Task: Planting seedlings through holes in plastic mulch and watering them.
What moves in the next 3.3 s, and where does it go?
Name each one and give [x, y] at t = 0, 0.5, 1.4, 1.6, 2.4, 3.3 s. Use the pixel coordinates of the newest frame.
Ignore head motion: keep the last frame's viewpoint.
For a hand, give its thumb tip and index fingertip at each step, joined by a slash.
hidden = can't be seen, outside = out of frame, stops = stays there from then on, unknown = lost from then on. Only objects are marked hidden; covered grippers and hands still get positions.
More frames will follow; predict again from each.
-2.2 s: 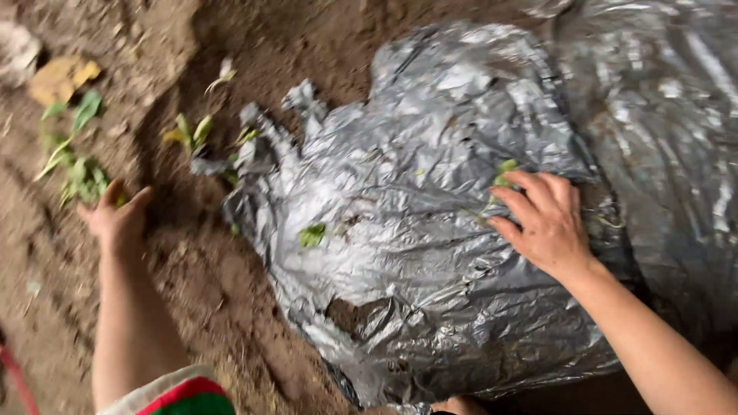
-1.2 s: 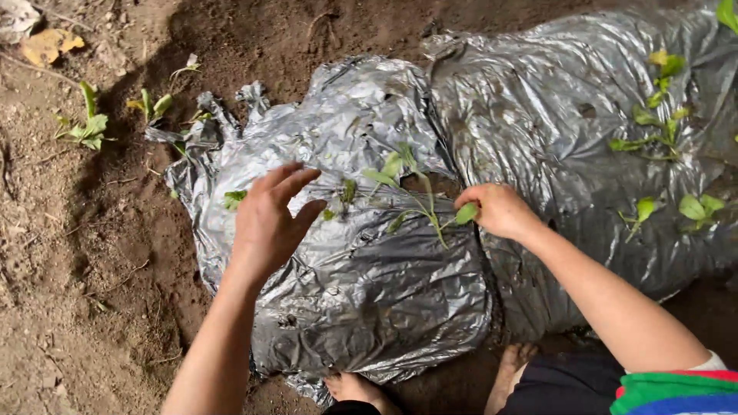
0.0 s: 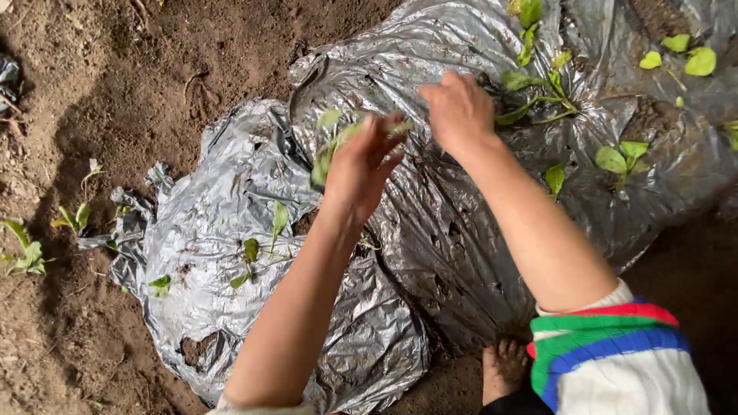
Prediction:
large seedling with long pale stems: [338, 144] [362, 93] [360, 88] [360, 87] [381, 87] [381, 91]
left hand: [368, 120]/[394, 120] [380, 81]/[402, 81] [382, 82]/[402, 79] [381, 76]/[400, 80] [396, 102]/[405, 103] [403, 128]/[404, 98]
right hand: [430, 93]/[430, 109] [410, 108]/[421, 113] [413, 110]/[418, 119] [414, 111]/[420, 119] [411, 96]/[408, 76] [421, 86]/[424, 105]

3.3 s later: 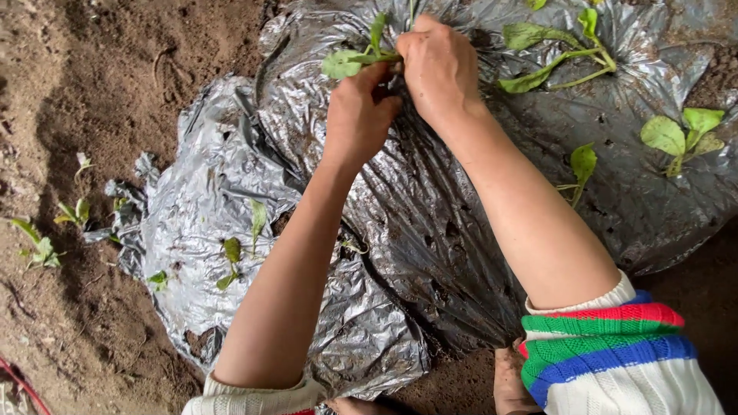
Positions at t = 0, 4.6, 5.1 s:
seedling with long narrow leaves: [25, 229] [82, 241] [83, 307]
small light green leafy seedling: [43, 254] [81, 242] [97, 302]
small yellowish seedling: hidden [90, 238] [112, 289]
small olive three-leaf seedling: hidden [90, 238] [114, 287]
small two-leaf seedling: hidden [93, 236] [111, 281]
dark green leaf with stem: hidden [91, 240] [142, 283]
left hand: [392, 103]/[393, 63] [97, 244]/[100, 240] [116, 309]/[124, 299]

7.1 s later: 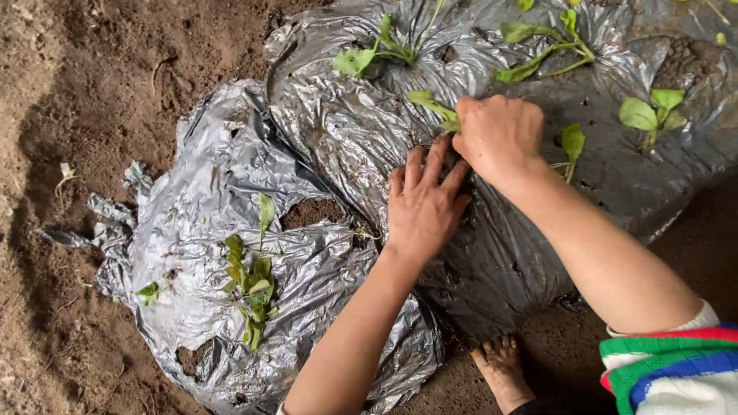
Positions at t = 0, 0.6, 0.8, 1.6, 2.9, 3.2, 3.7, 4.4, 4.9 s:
seedling with long narrow leaves: [436, 110] [449, 108] [498, 64] [427, 146] [446, 137] stops
small light green leafy seedling: [255, 314] [255, 314] [255, 314] [255, 314] [255, 314] [211, 315] [424, 320] stops
left hand: [465, 200]/[464, 161] [468, 197]/[467, 163] [471, 196]/[465, 158] [467, 197]/[457, 162] [234, 313]/[237, 298] [223, 323]/[210, 318] [551, 305]/[555, 240] [532, 292]/[539, 236] [427, 269]/[446, 259]
right hand: [460, 138]/[472, 131] [469, 131]/[473, 120] [479, 120]/[481, 108] [465, 130]/[464, 140] [570, 231]/[568, 223] [556, 216]/[562, 207] [554, 217]/[555, 202] [544, 220]/[556, 205] [558, 223]/[554, 208]

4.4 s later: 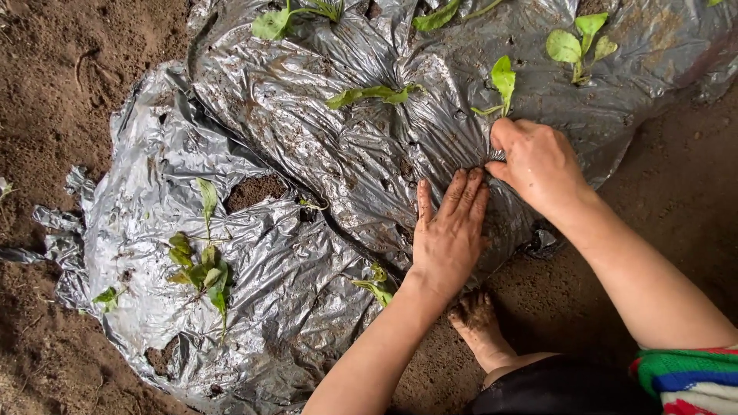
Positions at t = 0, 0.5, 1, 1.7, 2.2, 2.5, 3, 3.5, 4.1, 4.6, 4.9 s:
small light green leafy seedling: [376, 285] [376, 285] [382, 258] [544, 148] [494, 169] [500, 164] stops
left hand: [486, 245]/[485, 188] [368, 233]/[385, 220] [373, 273]/[369, 269] [470, 226]/[482, 182] [467, 230]/[475, 190] [461, 222]/[479, 182] [363, 251]/[371, 222] [315, 205]/[295, 168] [301, 156]/[267, 119] stops
right hand: [492, 172]/[501, 155] [504, 173]/[498, 158] [461, 240]/[441, 223] [522, 168]/[526, 161] [496, 179]/[497, 175] [502, 180]/[502, 160] [502, 175]/[500, 154] [529, 178]/[513, 132] [310, 133]/[304, 127] [258, 104]/[250, 105] [241, 80]/[248, 101]

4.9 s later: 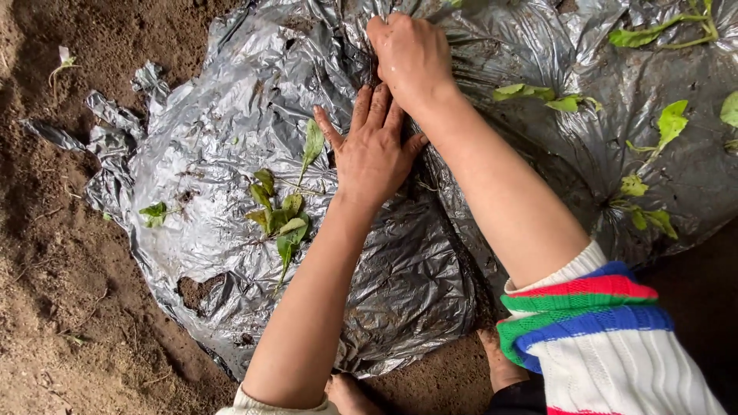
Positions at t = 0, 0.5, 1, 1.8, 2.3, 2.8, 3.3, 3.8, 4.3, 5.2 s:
small yellowish seedling: [274, 213] [274, 213] [274, 213] [403, 25] [369, 63] [376, 63] [385, 70] stops
small olive three-leaf seedling: [289, 205] [289, 205] [289, 205] [289, 205] [289, 205] [289, 205] [291, 210] [500, 153] [431, 156] [417, 162]
left hand: [428, 132]/[401, 84] [420, 146]/[404, 105] [270, 236]/[263, 231] [428, 139]/[399, 84] [417, 132]/[388, 87] [267, 216]/[269, 206] [276, 231]/[271, 228] [456, 239]/[457, 202] [441, 220]/[445, 220] [435, 217]/[440, 219]
right hand: [391, 31]/[390, 56] [388, 33]/[385, 43] [358, 104]/[348, 91] [396, 54]/[415, 42] [396, 66]/[387, 77] [393, 73]/[395, 77] [403, 216]/[390, 206] [476, 180]/[474, 180] [445, 168]/[448, 168] [431, 168]/[436, 162]

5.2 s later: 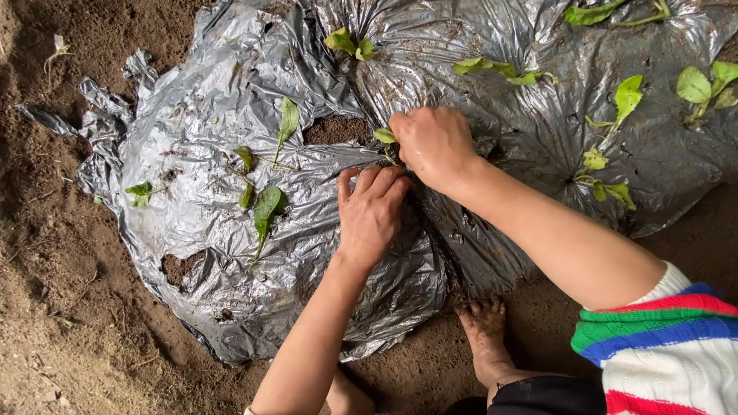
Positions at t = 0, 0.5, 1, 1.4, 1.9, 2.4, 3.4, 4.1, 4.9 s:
small olive three-leaf seedling: [386, 138] [387, 136] [424, 120] [387, 155] [395, 160] [407, 148] stops
small two-leaf seedling: [246, 176] [246, 176] [246, 176] [246, 176] [246, 176] [224, 171] [502, 247] [504, 245] [506, 242]
left hand: [399, 186]/[405, 191] [403, 187]/[406, 190] [399, 192]/[405, 188] [402, 190]/[403, 192] [354, 192]/[359, 185] [229, 174]/[224, 168] [449, 276]/[450, 271] [451, 269]/[458, 269] [450, 277]/[453, 275]
right hand: [399, 143]/[404, 139] [396, 130]/[407, 138] [422, 138]/[416, 136] [396, 150]/[400, 146] [404, 148]/[406, 154] [458, 168]/[455, 146] [503, 255]/[500, 251] [475, 249]/[484, 246] [506, 248]/[503, 241]

